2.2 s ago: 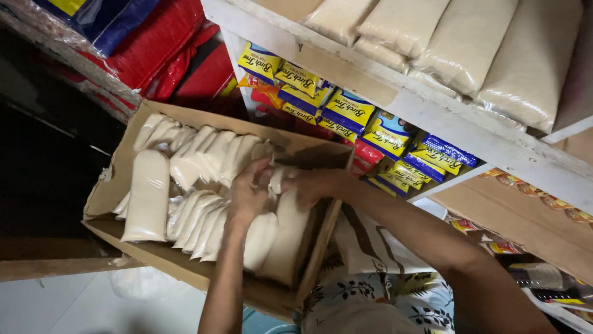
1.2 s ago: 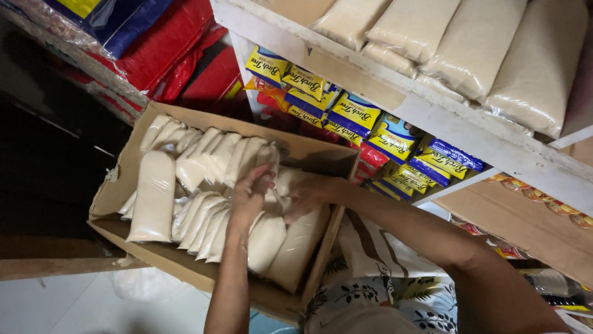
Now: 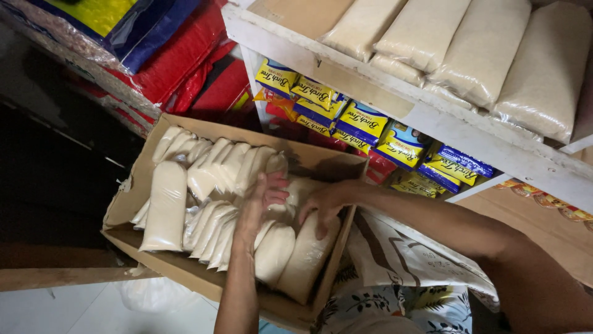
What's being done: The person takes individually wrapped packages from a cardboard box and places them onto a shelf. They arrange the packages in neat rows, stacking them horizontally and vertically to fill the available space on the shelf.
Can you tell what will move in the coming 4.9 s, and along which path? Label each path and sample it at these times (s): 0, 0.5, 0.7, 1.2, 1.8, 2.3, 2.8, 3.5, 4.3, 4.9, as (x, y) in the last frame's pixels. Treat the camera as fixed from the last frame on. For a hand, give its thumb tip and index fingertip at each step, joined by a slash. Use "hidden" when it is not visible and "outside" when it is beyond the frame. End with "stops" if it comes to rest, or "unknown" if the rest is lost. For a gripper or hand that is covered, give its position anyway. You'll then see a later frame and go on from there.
clear plastic bag of pale sugar: (313, 243) (337, 216) (340, 194) (332, 178) (313, 148) (328, 64) outside outside outside outside
left hand: (261, 173)/(282, 174) (319, 241)/(322, 220) (326, 233)/(321, 210) (316, 214)/(319, 193) (278, 191)/(271, 169) (280, 136)/(270, 100) (322, 56)/(312, 29) (386, 31)/outside (400, 25)/outside (398, 27)/outside
right hand: (321, 239)/(304, 222) (333, 222)/(310, 203) (336, 197)/(315, 173) (324, 151)/(314, 133) (313, 102)/(311, 84) outside outside outside outside outside

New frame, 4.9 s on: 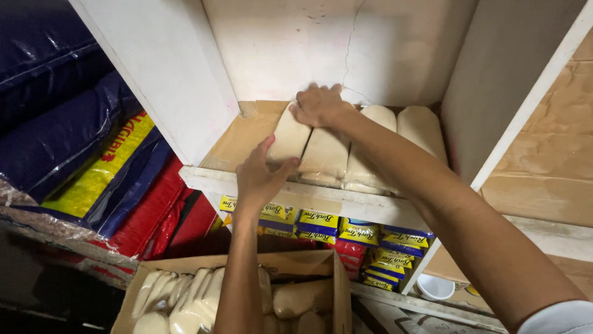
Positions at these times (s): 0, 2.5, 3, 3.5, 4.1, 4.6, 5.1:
clear plastic bag of pale sugar: (290, 135) (276, 136) stops
clear plastic bag of pale sugar: (151, 326) (151, 326) (151, 326) (151, 326) outside outside outside
right hand: (292, 109)/(301, 106) (296, 140)/(298, 124) (294, 140)/(294, 123) (296, 140)/(296, 124) (268, 180)/(267, 152) (238, 280)/(217, 252) (240, 298)/(224, 274)

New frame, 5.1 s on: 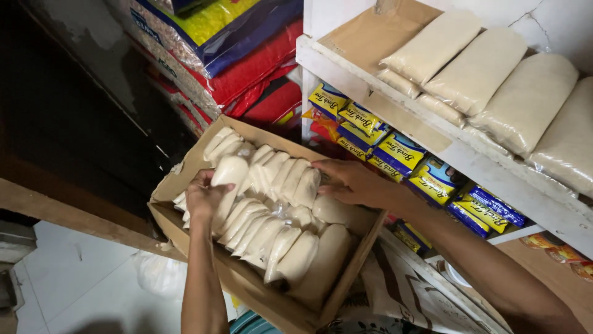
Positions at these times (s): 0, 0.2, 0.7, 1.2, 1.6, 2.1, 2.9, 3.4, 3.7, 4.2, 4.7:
clear plastic bag of pale sugar: (223, 192) (239, 181) (309, 181) (320, 179) (322, 164) (322, 174) (325, 178) (338, 187) (334, 191) (335, 203) (336, 208)
left hand: (233, 186)/(220, 175) (248, 179)/(234, 163) (305, 172)/(299, 160) (276, 180)/(277, 175) (304, 197)/(297, 175) (280, 188)/(290, 181) (275, 190)/(295, 184) (336, 214)/(331, 190) (338, 195)/(341, 188) (329, 190)/(336, 182) (335, 194)/(337, 179)
right hand: (320, 193)/(312, 165) (313, 191)/(308, 164) (305, 158)/(305, 142) (319, 150)/(317, 133) (339, 135)/(336, 104) (321, 155)/(336, 109) (326, 163)/(352, 122) (343, 148)/(337, 140) (330, 162)/(329, 150) (329, 168)/(325, 156) (322, 185)/(324, 163)

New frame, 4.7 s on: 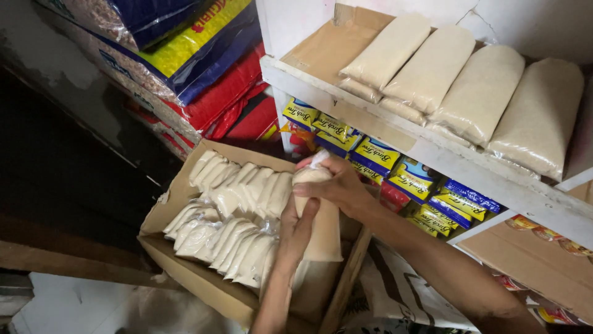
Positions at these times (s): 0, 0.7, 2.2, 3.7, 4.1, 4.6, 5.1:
clear plastic bag of pale sugar: (317, 212) (330, 211) (324, 217) (336, 110) (353, 125) (311, 167) (303, 174)
left hand: (314, 199)/(315, 184) (338, 237)/(338, 222) (334, 261)/(331, 215) (318, 168)/(303, 126) (347, 160)/(327, 128) (305, 167)/(251, 134) (296, 176)/(262, 148)
right hand: (298, 193)/(299, 171) (322, 176)/(321, 159) (320, 199)/(318, 152) (345, 74)/(345, 51) (347, 119)/(347, 88) (335, 159)/(313, 139) (332, 163)/(319, 148)

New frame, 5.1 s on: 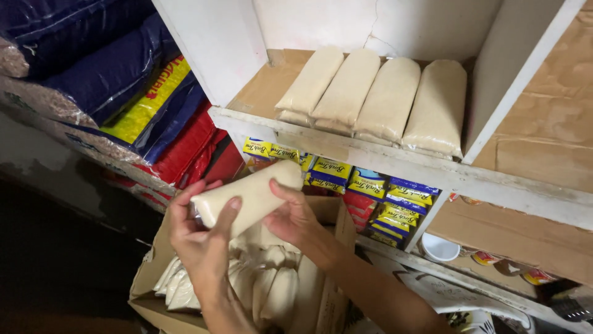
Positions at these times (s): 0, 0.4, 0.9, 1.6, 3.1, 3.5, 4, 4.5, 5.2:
clear plastic bag of pale sugar: (247, 198) (250, 197) (274, 111) (308, 60) (309, 70) (313, 63) (315, 61) (297, 77) (297, 77)
left hand: (237, 201)/(202, 184) (220, 211)/(192, 200) (256, 156)/(242, 139) (315, 93)/(279, 72) (315, 93)/(283, 71) (318, 105)/(284, 72) (307, 112)/(277, 84) (237, 205)/(236, 198) (288, 238)/(282, 232)
right hand: (274, 182)/(262, 171) (272, 173)/(267, 162) (275, 46)/(277, 68) (320, 5)/(320, 25) (291, 60)/(294, 48) (288, 73)/(295, 52) (286, 79)/(299, 55) (266, 190)/(254, 174) (292, 236)/(279, 227)

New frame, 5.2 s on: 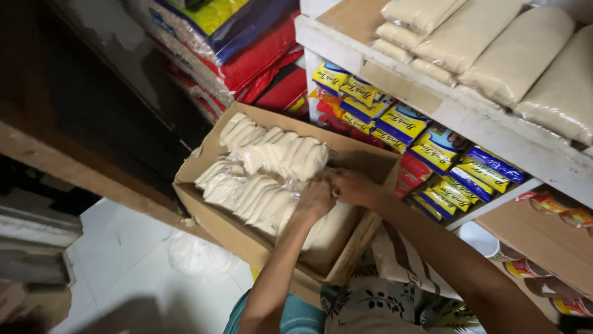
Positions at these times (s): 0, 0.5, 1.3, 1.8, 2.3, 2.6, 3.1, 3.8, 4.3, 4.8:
clear plastic bag of pale sugar with knotted top: hidden hidden hidden hidden (333, 188) (334, 190) (345, 183) (341, 172) (346, 177) (348, 186)
left hand: (333, 193)/(328, 185) (336, 181)/(323, 170) (340, 183)/(325, 168) (338, 183)/(324, 166) (337, 184)/(332, 177) (322, 183)/(318, 174) (352, 206)/(345, 173) (354, 194)/(351, 177) (357, 198)/(352, 177) (360, 206)/(352, 176)
right hand: (337, 192)/(328, 179) (339, 183)/(329, 169) (336, 194)/(326, 168) (340, 196)/(330, 172) (336, 190)/(330, 176) (345, 201)/(337, 183) (346, 193)/(340, 168) (332, 171)/(326, 140) (335, 149)/(335, 139) (349, 141)/(342, 137)

